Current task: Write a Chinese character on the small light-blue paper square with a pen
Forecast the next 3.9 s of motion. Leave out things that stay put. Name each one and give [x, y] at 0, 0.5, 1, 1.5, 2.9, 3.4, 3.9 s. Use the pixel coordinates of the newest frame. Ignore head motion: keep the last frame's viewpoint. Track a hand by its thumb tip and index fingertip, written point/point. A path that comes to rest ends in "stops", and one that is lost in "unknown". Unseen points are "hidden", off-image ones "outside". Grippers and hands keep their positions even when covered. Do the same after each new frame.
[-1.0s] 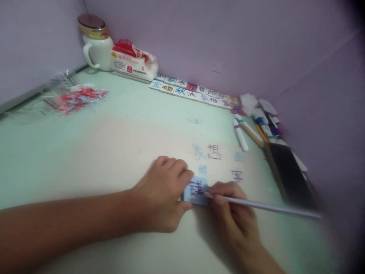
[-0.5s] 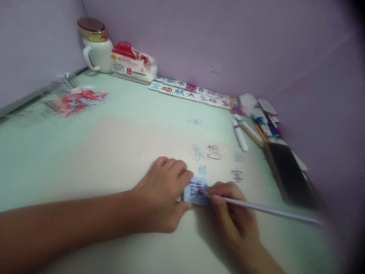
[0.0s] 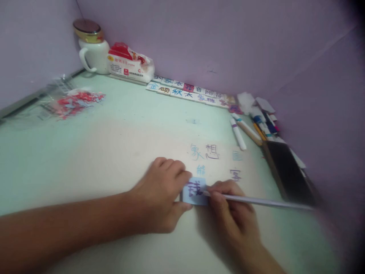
long silver pen-like tool: [259, 201] [257, 199] [258, 211] [258, 211] [258, 212] [260, 221] [257, 229]
right hand: [214, 191]/[209, 198] [216, 190]/[211, 201] [210, 196]/[204, 199] [210, 197]/[205, 200] [208, 195]/[204, 200] [207, 198]/[204, 202] [201, 198]/[200, 204]

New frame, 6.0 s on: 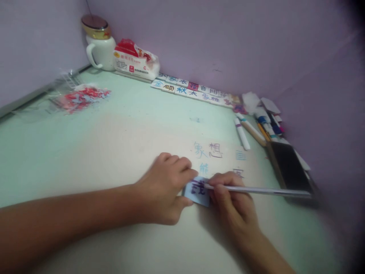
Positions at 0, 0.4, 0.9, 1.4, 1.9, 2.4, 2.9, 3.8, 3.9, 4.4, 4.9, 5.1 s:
long silver pen-like tool: [258, 190] [256, 191] [255, 192] [254, 191] [257, 187] [263, 193] [261, 197] [259, 203] [257, 206] [258, 206] [260, 208] [260, 210]
right hand: [216, 184]/[210, 189] [214, 185]/[210, 191] [212, 183]/[209, 193] [212, 183]/[210, 194] [216, 180]/[214, 193] [222, 182]/[220, 196] [216, 184]/[213, 195] [210, 186]/[210, 198] [209, 186]/[209, 198] [209, 187]/[210, 200] [210, 189]/[209, 197] [209, 189]/[208, 197]

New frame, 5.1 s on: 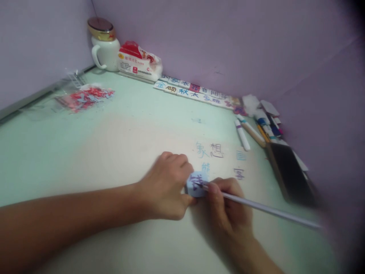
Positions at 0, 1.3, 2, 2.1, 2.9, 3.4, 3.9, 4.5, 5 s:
long silver pen-like tool: [261, 206] [257, 208] [257, 208] [258, 201] [253, 191] [252, 192] [252, 192] [252, 194] [252, 195]
left hand: [191, 196]/[192, 181] [189, 194]/[192, 181] [187, 194]/[191, 180] [190, 195]/[191, 180] [195, 192]/[183, 180] stops

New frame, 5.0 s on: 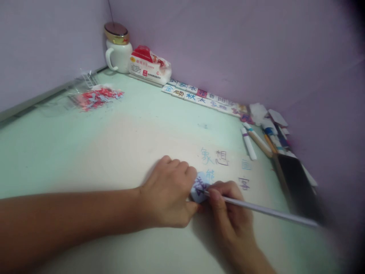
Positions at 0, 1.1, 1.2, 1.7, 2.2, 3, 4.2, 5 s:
long silver pen-like tool: [260, 209] [264, 195] [265, 199] [262, 212] [266, 216] [263, 228] [268, 225] [264, 224]
right hand: [214, 191]/[210, 199] [231, 184]/[224, 195] [233, 185]/[226, 197] [222, 192]/[218, 203] [217, 194]/[214, 203] [212, 197]/[211, 206] [217, 194]/[213, 205] [214, 195]/[212, 205]

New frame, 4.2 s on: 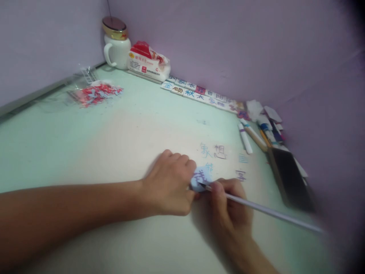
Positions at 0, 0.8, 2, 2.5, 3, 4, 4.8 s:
long silver pen-like tool: [262, 209] [259, 207] [259, 213] [260, 215] [261, 218] [262, 216] [267, 212]
right hand: [216, 184]/[213, 193] [214, 185]/[211, 194] [213, 186]/[212, 197] [213, 187]/[211, 198] [213, 189]/[212, 200] [216, 191]/[216, 203] [221, 191]/[217, 201]

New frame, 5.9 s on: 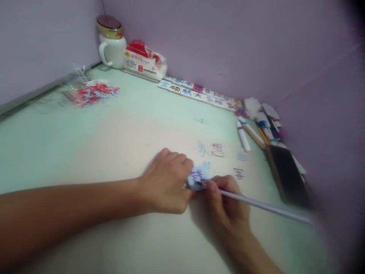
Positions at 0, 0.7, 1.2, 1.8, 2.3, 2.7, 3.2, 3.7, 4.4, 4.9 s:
small light-blue square with purple character: [198, 178] [197, 178] [197, 178] [198, 179] [198, 178] [199, 180] [199, 183] [197, 187] [195, 172] [194, 174]
long silver pen-like tool: [257, 203] [258, 208] [256, 206] [252, 195] [253, 189] [253, 188] [251, 184] [252, 183] [258, 186] [258, 185]
left hand: [193, 188]/[188, 177] [193, 188]/[188, 177] [193, 189]/[188, 177] [193, 190]/[189, 178] [193, 190]/[190, 177] [191, 190]/[191, 176] [189, 191]/[194, 178] [187, 193]/[195, 180] [196, 188]/[194, 164] [197, 191]/[197, 162]
right hand: [210, 184]/[209, 193] [211, 186]/[211, 198] [211, 186]/[211, 198] [213, 187]/[213, 193] [213, 184]/[214, 191] [214, 184]/[214, 190] [215, 183]/[214, 189] [219, 180]/[217, 189] [220, 173]/[217, 184] [218, 172]/[215, 184]

